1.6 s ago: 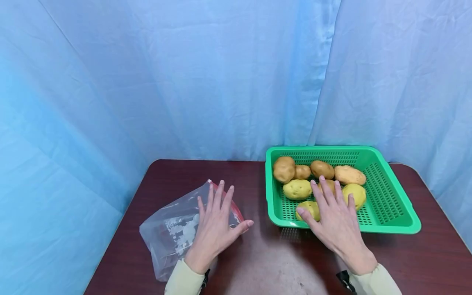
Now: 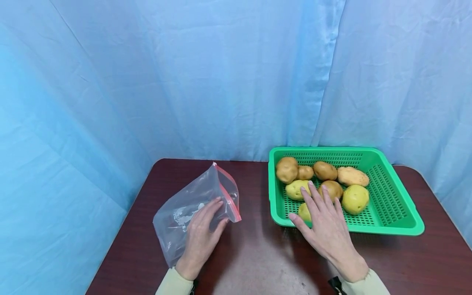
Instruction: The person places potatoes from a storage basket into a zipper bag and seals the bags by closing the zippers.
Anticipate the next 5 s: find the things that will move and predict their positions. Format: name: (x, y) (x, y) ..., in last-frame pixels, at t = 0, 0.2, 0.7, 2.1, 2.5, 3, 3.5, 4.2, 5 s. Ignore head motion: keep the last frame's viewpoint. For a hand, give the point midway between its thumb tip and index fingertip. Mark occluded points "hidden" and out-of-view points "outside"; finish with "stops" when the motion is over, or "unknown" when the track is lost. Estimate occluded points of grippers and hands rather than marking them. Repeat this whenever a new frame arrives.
clear zipper bag with red seal: (195, 214) (201, 211) (214, 206) (232, 205) (233, 205) (235, 206) (236, 206) (234, 209) (230, 208)
left hand: (230, 210) (233, 210) (243, 212) (252, 223) (249, 187) (262, 177) (248, 188) (243, 201) (244, 197)
right hand: (298, 201) (295, 196) (280, 186) (272, 184) (273, 185) (274, 187) (276, 188) (277, 194) (287, 191)

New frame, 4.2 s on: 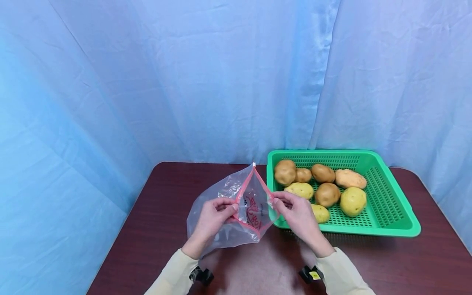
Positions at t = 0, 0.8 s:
right hand: (275, 196) (285, 194)

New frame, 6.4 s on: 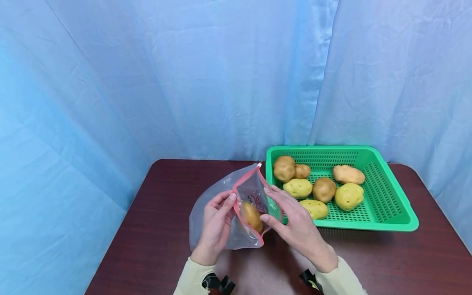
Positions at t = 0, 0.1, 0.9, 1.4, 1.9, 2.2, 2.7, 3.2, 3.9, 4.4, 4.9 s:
oval brown potato: (251, 217) (241, 220) hidden hidden hidden hidden hidden hidden hidden hidden hidden
long yellow potato: (313, 210) (313, 210) (313, 210) (313, 210) (313, 210) (313, 210) (310, 209) (311, 209) (312, 195) (308, 193) (297, 193)
right hand: (267, 203) (270, 202) (307, 189) (310, 194) (309, 198) (308, 200) (307, 205) (309, 205) (313, 192) (313, 192) (305, 191)

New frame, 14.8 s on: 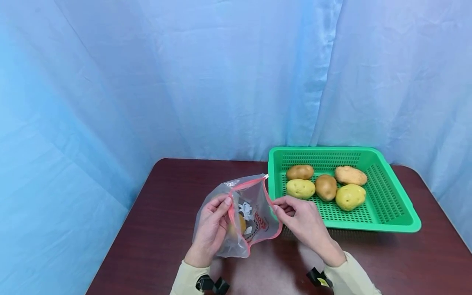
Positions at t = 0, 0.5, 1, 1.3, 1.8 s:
right hand: (276, 205) (286, 200) (311, 187) (316, 180) (312, 170)

